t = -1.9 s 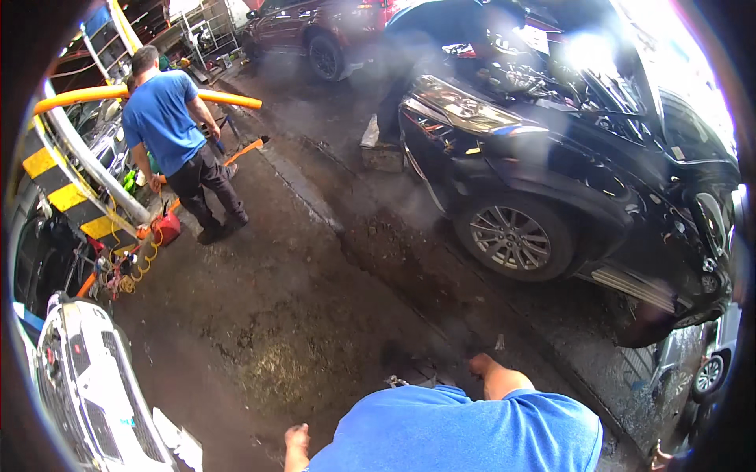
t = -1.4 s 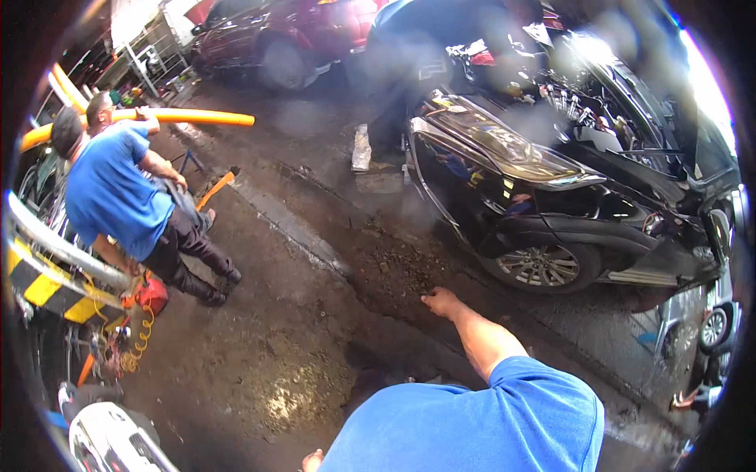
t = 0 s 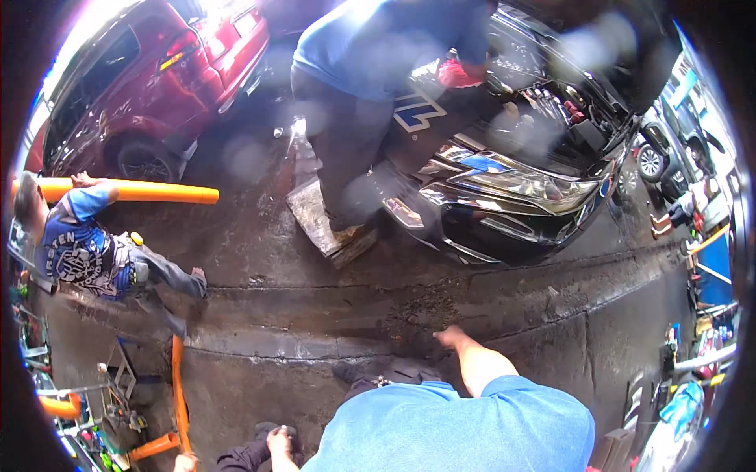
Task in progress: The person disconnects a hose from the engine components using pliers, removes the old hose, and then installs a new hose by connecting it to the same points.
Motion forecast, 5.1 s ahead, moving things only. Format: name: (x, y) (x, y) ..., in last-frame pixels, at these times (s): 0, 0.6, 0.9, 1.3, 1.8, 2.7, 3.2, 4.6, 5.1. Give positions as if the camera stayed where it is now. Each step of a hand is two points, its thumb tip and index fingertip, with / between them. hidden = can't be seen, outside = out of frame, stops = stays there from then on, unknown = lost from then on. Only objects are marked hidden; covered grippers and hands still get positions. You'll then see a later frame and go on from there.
red-handled long-nose pliers: hidden hidden hidden hidden hidden hidden hidden (602, 393) (632, 412)
left hand: (285, 424)/(282, 425) (285, 403)/(278, 402) (321, 379)/(308, 379) (372, 355)/(356, 358) (427, 136)/(422, 132) (425, 78)/(422, 82) (423, 80)/(418, 85) (609, 391)/(608, 385) (641, 402)/(638, 400)
right hand: (430, 333)/(440, 335) (445, 302)/(453, 301) (532, 165)/(542, 155) (535, 156)/(543, 140) (535, 155)/(541, 140) (534, 154)/(542, 140) (532, 154)/(540, 141) (592, 403)/(588, 402) (633, 417)/(631, 415)

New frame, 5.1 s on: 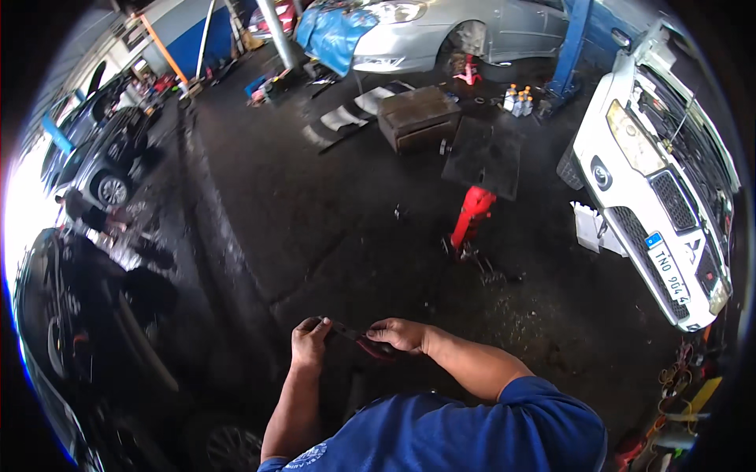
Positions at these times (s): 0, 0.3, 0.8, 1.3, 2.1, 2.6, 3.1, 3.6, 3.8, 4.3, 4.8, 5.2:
red-handled long-nose pliers: (359, 339) (369, 194) (397, 106) (408, 76) outside outside outside outside outside outside outside (416, 1)
left hand: (328, 317)/(329, 323) (326, 180)/(323, 177) (271, 209)/(271, 212) (334, 79)/(332, 82) (393, 4)/(389, 4) (393, 6)/(390, 7) (392, 4)/(389, 4) (390, 4)/(388, 3) outside outside outside (388, 1)/(386, 0)
right hand: (367, 331)/(364, 338) (383, 197)/(376, 207) (399, 106)/(397, 112) (409, 77)/(408, 80) outside outside outside outside outside outside outside (409, 1)/(410, 1)

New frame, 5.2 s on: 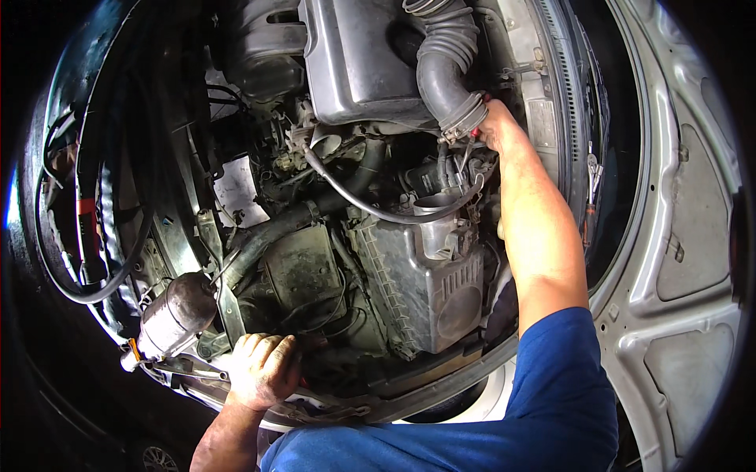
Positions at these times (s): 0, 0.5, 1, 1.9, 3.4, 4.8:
red-handled long-nose pliers: (472, 139) (462, 144) (454, 151) (455, 151) (455, 155) (466, 152)
left hand: (294, 353)/(293, 337) (294, 352)/(292, 337) (293, 352)/(292, 336) (292, 351)/(290, 335) (436, 186)/(437, 181) (414, 180)/(417, 169)
right hand: (461, 105)/(462, 110) (458, 106)/(454, 108) (441, 111)/(441, 111) (441, 115)/(439, 119) (443, 114)/(439, 116) (449, 114)/(454, 118)

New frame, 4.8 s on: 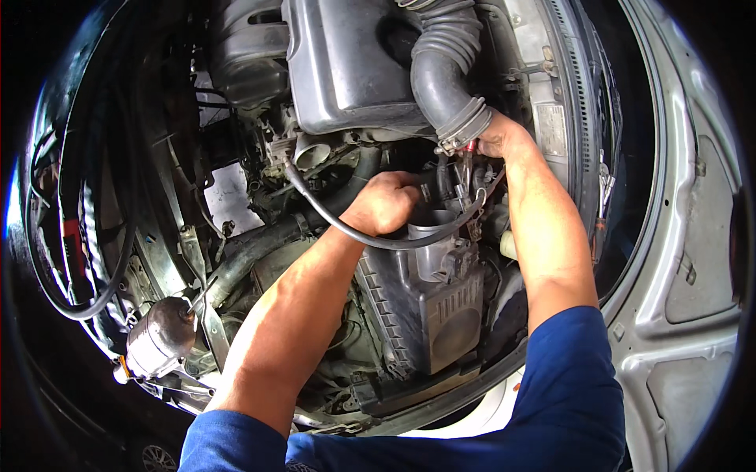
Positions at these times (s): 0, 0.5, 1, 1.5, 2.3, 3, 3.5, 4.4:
red-handled long-nose pliers: (468, 159) (482, 121) (621, 198) (315, 369) (70, 305) hidden hidden hidden
left hand: (410, 192)/(415, 178) (371, 229)/(369, 204) (344, 332)/(344, 305) (309, 393)/(302, 378) (82, 311)/(73, 301) (81, 285)/(69, 285) (49, 178)/(43, 191) (37, 158)/(43, 162)
right hand: (451, 118)/(456, 122) (483, 97)/(483, 95) (653, 192)/(635, 167) (447, 421)/(461, 326) (553, 307)/(573, 297) (565, 258)/(587, 251) (566, 260)/(590, 255) (566, 262)/(590, 257)

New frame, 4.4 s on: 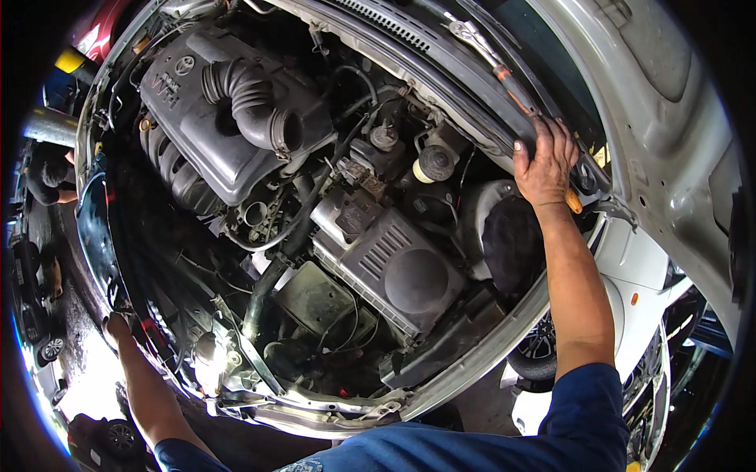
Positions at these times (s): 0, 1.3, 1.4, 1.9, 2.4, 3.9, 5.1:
long black rubber hose: hidden (165, 380) (164, 384) (173, 374) (135, 368) outside (492, 424)
left hand: (114, 307)/(120, 308) (109, 324)/(109, 311) (109, 328)/(108, 315) (124, 313)/(122, 312) (131, 302)/(126, 301) (154, 401)/(153, 395) (363, 407)/(357, 378)

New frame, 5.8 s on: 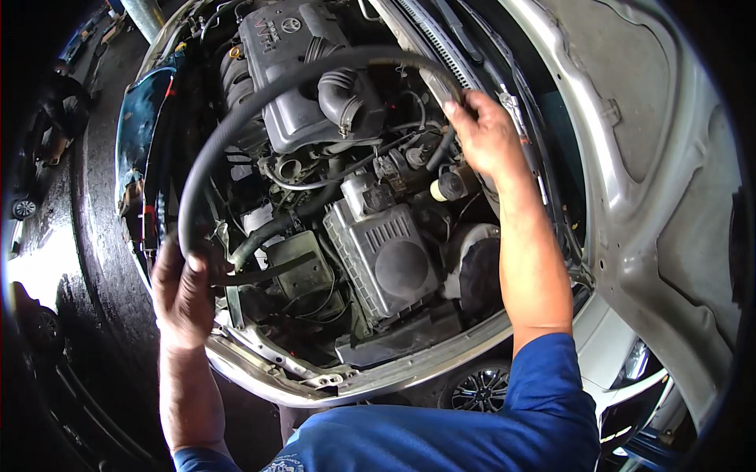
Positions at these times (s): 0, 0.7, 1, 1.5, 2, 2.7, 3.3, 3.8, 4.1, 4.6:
long black rubber hose: (269, 92) (250, 59) (285, 80) (297, 91) (292, 94) (284, 87) (278, 42) (279, 48) (283, 55) (290, 64)
left hand: (195, 254)/(206, 223) (192, 159)/(190, 131) (211, 194)/(204, 159) (216, 214)/(208, 175) (210, 215)/(203, 177) (202, 192)/(198, 155) (188, 138)/(201, 111) (189, 152)/(199, 127) (185, 157)/(201, 138) (190, 172)/(207, 149)
right hand: (447, 101)/(452, 103) (392, 84)/(392, 71) (406, 102)/(409, 93) (409, 110)/(412, 100) (410, 113)/(412, 103) (411, 117)/(419, 110) (408, 119)/(413, 112) (406, 120)/(410, 113) (406, 120)/(410, 113) (400, 125)/(399, 110)

